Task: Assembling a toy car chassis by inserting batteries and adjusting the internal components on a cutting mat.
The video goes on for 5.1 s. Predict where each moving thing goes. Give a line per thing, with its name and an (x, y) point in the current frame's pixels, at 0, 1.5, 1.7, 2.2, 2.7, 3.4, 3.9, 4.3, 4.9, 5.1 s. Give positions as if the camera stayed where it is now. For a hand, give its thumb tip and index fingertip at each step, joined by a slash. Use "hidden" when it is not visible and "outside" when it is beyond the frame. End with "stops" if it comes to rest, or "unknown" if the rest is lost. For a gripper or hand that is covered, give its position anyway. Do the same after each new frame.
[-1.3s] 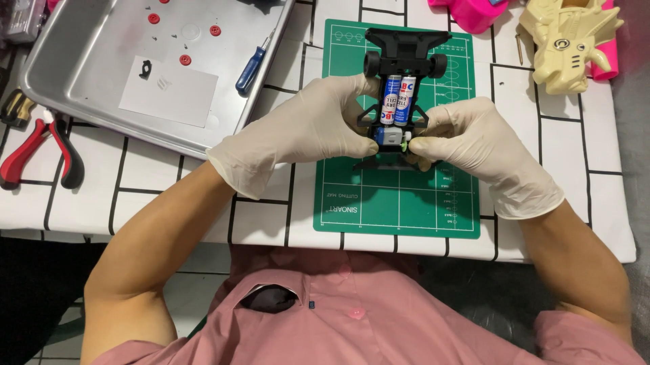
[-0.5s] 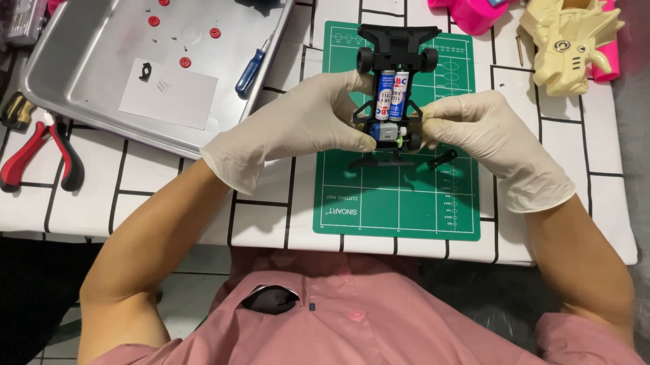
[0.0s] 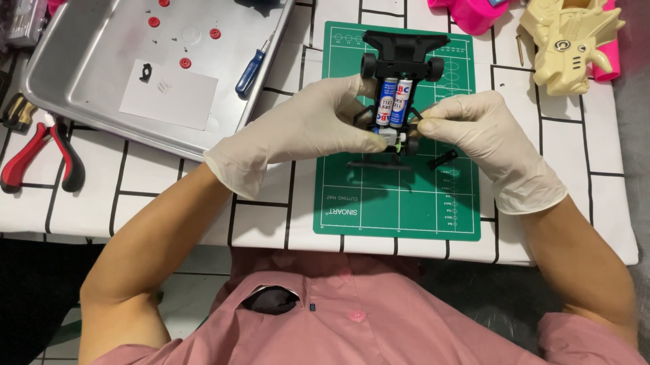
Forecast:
black toy car chassis with batteries: (394, 103) (400, 138) (400, 138) (386, 106) (407, 96) (399, 104) (408, 107) (409, 103) (412, 108) (410, 109)
left hand: (387, 145)/(402, 110) (419, 146)/(406, 143) (420, 144)/(406, 146) (402, 110)/(402, 90) (419, 140)/(408, 108) (414, 138)/(393, 115) (409, 143)/(383, 133) (414, 139)/(389, 133) (429, 152)/(410, 142) (424, 149)/(402, 142)
right hand: (420, 129)/(421, 122) (431, 112)/(429, 89) (432, 108)/(429, 88) (396, 133)/(392, 96) (410, 112)/(415, 97) (402, 121)/(409, 106) (389, 113)/(400, 96) (387, 105)/(401, 89) (402, 93)/(414, 79) (404, 91)/(414, 78)

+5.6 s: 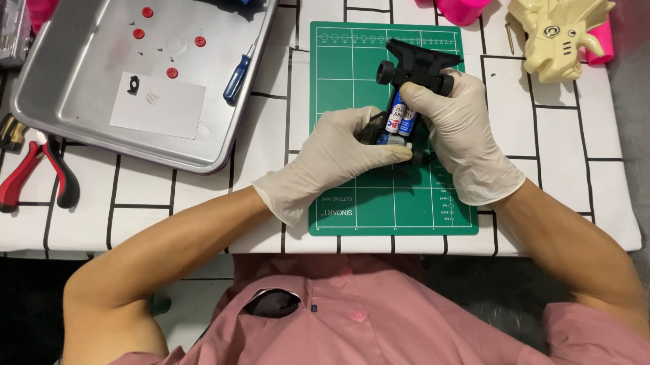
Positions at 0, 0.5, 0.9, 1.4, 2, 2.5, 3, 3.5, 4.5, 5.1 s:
black toy car chassis with batteries: (403, 109) (408, 115) (403, 117) (407, 120) (409, 121) (409, 120) (409, 117) (412, 117) (408, 112) (407, 108)
left hand: (414, 154)/(396, 143) (417, 156)/(401, 144) (407, 148)/(388, 143) (404, 149)/(398, 141) (406, 153)/(393, 147) (404, 154)/(391, 148) (405, 153)/(401, 139) (410, 157)/(398, 145) (406, 146)/(387, 139) (404, 141)/(392, 136)
right hand: (397, 89)/(403, 79) (409, 93)/(413, 79) (397, 107)/(408, 87) (387, 126)/(393, 67) (386, 130)/(397, 102) (384, 129)/(395, 105) (384, 124)/(392, 103) (386, 121)/(399, 104) (382, 119)/(395, 103) (383, 116)/(398, 101)

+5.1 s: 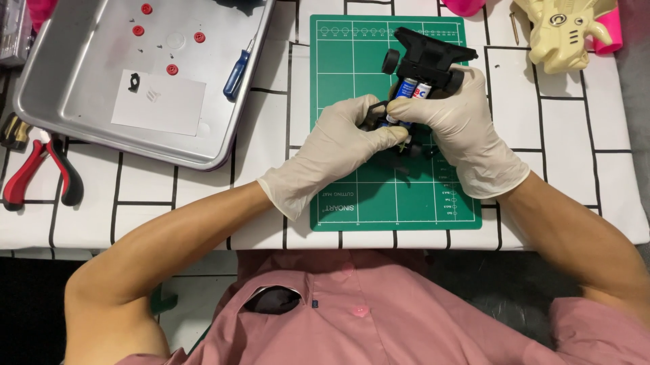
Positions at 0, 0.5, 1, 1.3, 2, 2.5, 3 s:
black toy car chassis with batteries: (409, 99) (410, 98) (402, 91) (405, 86) (407, 76) (396, 86) (366, 95)
left hand: (406, 134)/(394, 129) (409, 137)/(393, 130) (403, 135)/(395, 117) (401, 131)/(403, 113) (384, 108)/(394, 93) (382, 109)/(380, 105) (387, 102)/(386, 99)
right hand: (385, 108)/(399, 92) (389, 104)/(397, 82) (402, 110)/(395, 76) (406, 108)/(407, 89) (418, 121)/(402, 78) (404, 127)/(387, 85) (389, 127)/(393, 50)

